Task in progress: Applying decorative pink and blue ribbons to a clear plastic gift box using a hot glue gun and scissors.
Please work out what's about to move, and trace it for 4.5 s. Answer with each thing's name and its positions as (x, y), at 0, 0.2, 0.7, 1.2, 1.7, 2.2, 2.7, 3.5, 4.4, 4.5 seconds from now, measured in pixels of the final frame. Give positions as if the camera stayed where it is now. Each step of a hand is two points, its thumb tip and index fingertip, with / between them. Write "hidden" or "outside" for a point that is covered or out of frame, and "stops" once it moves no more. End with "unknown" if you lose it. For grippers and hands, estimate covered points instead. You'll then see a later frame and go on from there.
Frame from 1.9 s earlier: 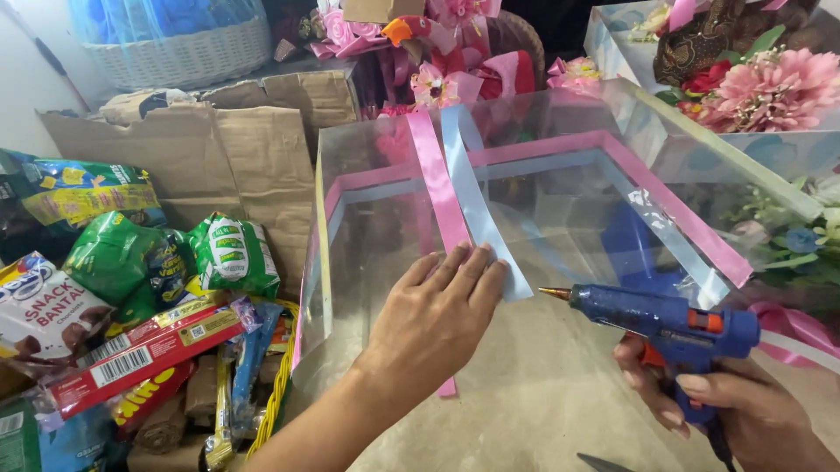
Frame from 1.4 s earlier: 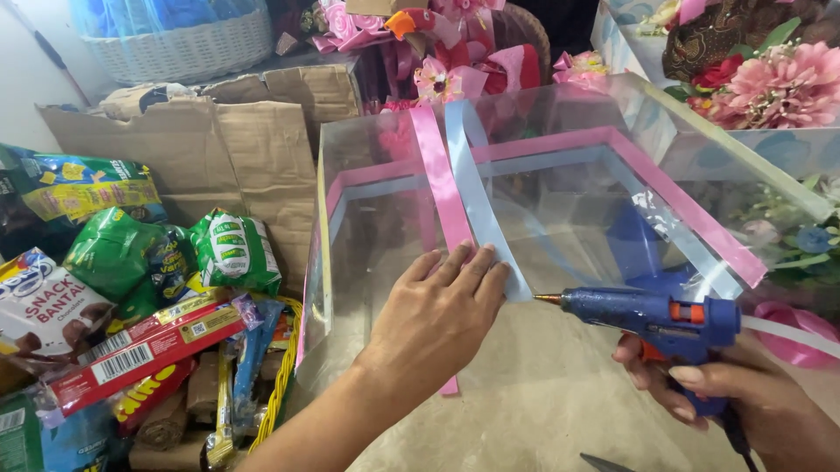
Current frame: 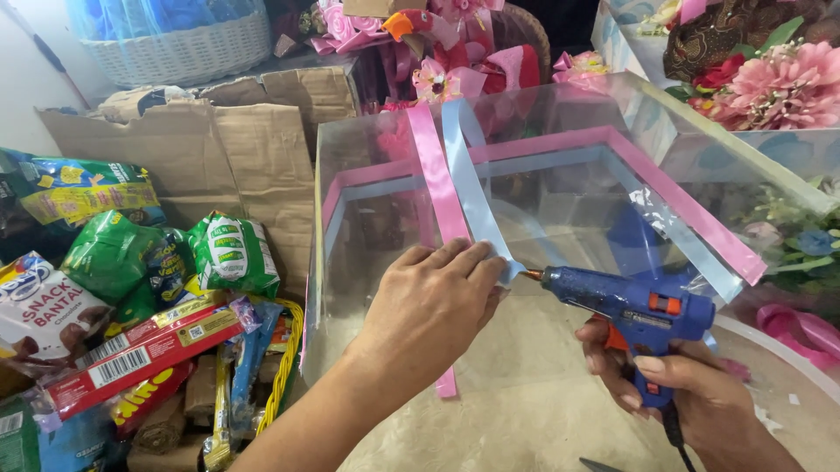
blue hot glue gun: (635, 309) (636, 312) (618, 324) (613, 329) stops
right hand: (649, 352)/(587, 332) (643, 356)/(587, 334) (619, 361)/(574, 336) (609, 360)/(574, 340) (604, 362)/(569, 355) (597, 367)/(571, 365) (597, 363)/(576, 366) (602, 361)/(587, 363) (593, 361)/(597, 393) (595, 363)/(599, 393)

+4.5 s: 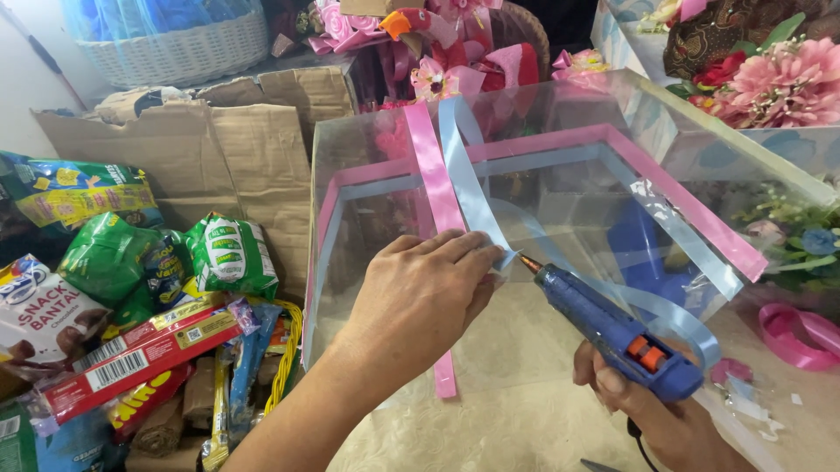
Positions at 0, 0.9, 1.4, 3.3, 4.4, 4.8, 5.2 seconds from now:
scissors with teal and black handles: (601, 467) (601, 467) (601, 467) (601, 467) (629, 350) (622, 340) (628, 334)
long light blue satin ribbon: (467, 190) (467, 190) (467, 189) (491, 192) (477, 196) stops
left hand: (493, 272)/(496, 257) (494, 273)/(498, 255) (494, 268)/(494, 257) (500, 285)/(507, 258) (503, 289)/(503, 262) stops
right hand: (596, 362)/(600, 392) (599, 362)/(594, 388) (606, 360)/(598, 384) outside (618, 364)/(657, 379) (611, 357)/(652, 374) (619, 351)/(662, 366)

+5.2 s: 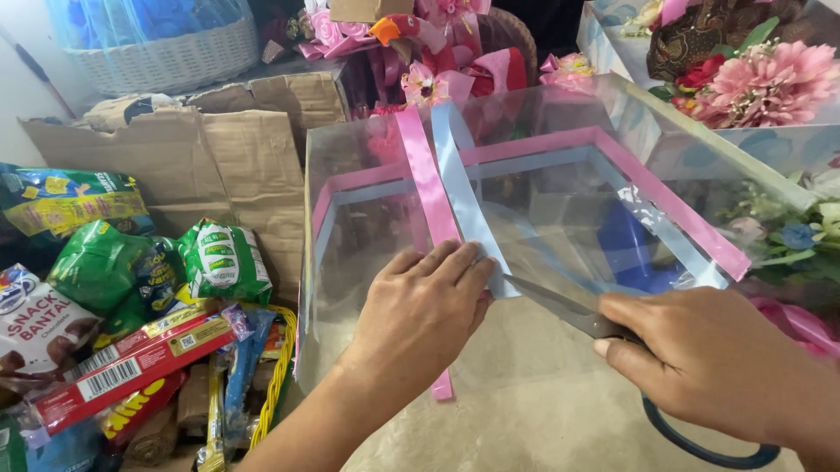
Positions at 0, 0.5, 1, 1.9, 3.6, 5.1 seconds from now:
scissors with teal and black handles: (609, 329) (617, 335) (602, 338) (709, 404) (718, 430) (718, 430)
long light blue satin ribbon: (459, 197) (460, 197) (458, 196) (462, 197) (462, 197) (471, 212)
left hand: (487, 291)/(489, 264) (484, 285)/(477, 270) (486, 289)/(481, 264) (474, 280)/(493, 241) (251, 311)/(243, 259) (333, 398)/(296, 291)
right hand: (601, 345)/(642, 359) (612, 355)/(648, 360) (596, 355)/(629, 368) (696, 419)/(715, 422) (781, 293)/(784, 266) (758, 302)/(748, 277)

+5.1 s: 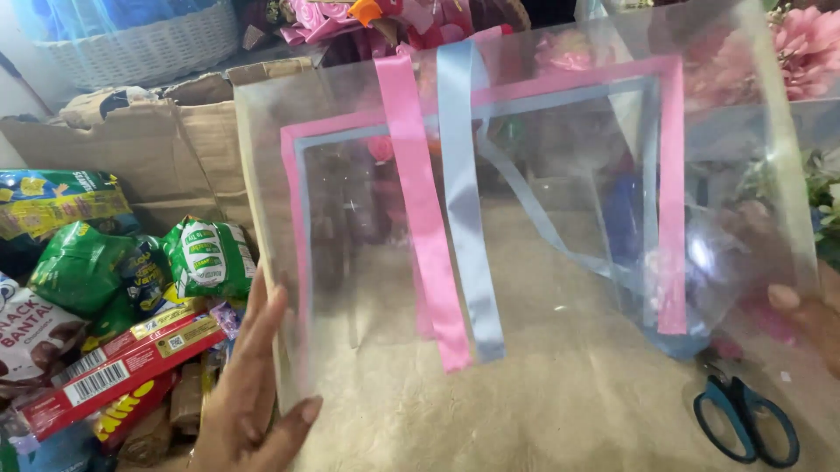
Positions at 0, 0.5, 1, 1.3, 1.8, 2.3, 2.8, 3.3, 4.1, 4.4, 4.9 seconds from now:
clear plastic gift box with ribbon trim: (518, 216) (523, 250) (526, 282) (528, 223) (521, 239) (512, 248) stops
long light blue satin ribbon: (462, 203) (491, 231) (518, 258) (533, 200) (518, 229) (507, 247) (514, 222) (487, 209) (447, 220) (431, 239) (433, 246)

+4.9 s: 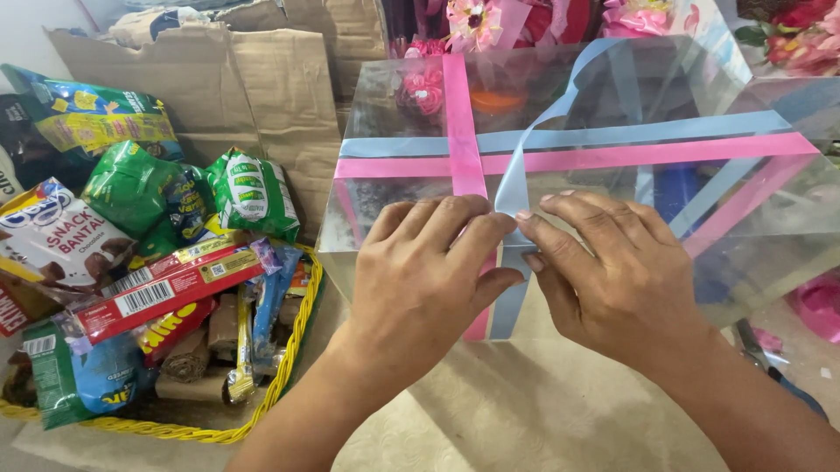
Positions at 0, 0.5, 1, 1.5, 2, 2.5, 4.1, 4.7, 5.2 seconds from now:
long light blue satin ribbon: (513, 186) (520, 186) (527, 188) (545, 187) (540, 186) (636, 261) (731, 222) (735, 201) (723, 143)
left hand: (532, 263)/(502, 225) (534, 246)/(501, 235) (538, 266)/(498, 221) (539, 249)/(502, 240) (537, 249)/(501, 236) (518, 240)/(497, 241) (532, 245)/(504, 242) (515, 244)/(501, 245) (520, 238)/(496, 248)
right hand: (536, 244)/(523, 218) (541, 248)/(532, 202) (542, 247)/(526, 219) (548, 248)/(556, 175) (563, 184)/(517, 156) (715, 365)/(624, 305) (713, 272)/(700, 291) (564, 286)/(622, 306) (601, 227)/(591, 277)

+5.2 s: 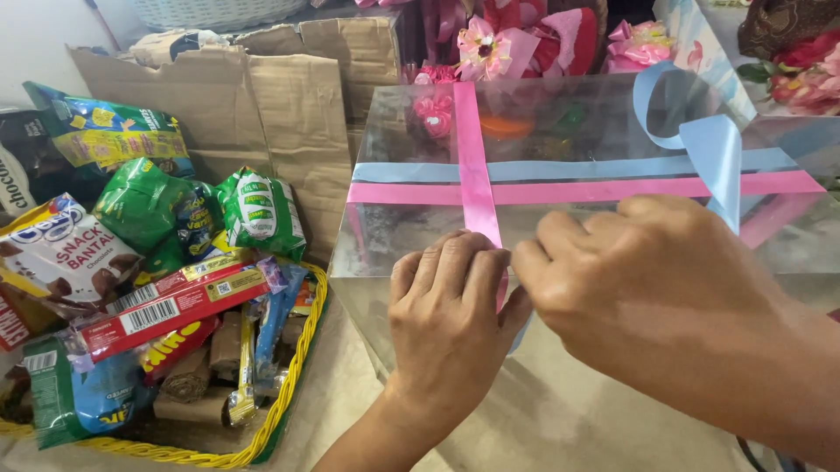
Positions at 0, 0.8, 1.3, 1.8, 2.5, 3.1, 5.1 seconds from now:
long light blue satin ribbon: (719, 177) (684, 184) (675, 180) (676, 178) (698, 240) (708, 258) (723, 265)
left hand: (523, 262)/(499, 271) (538, 283)/(500, 266) (538, 287)/(502, 265) (538, 287)/(501, 265) (501, 276)/(501, 263) (496, 277)/(502, 262) (504, 276)/(504, 270)
right hand: (602, 253)/(592, 302) (598, 244)/(589, 271) (603, 240)/(588, 266) (597, 237)/(577, 257) (533, 378)/(531, 324) (541, 406)/(534, 341) unknown

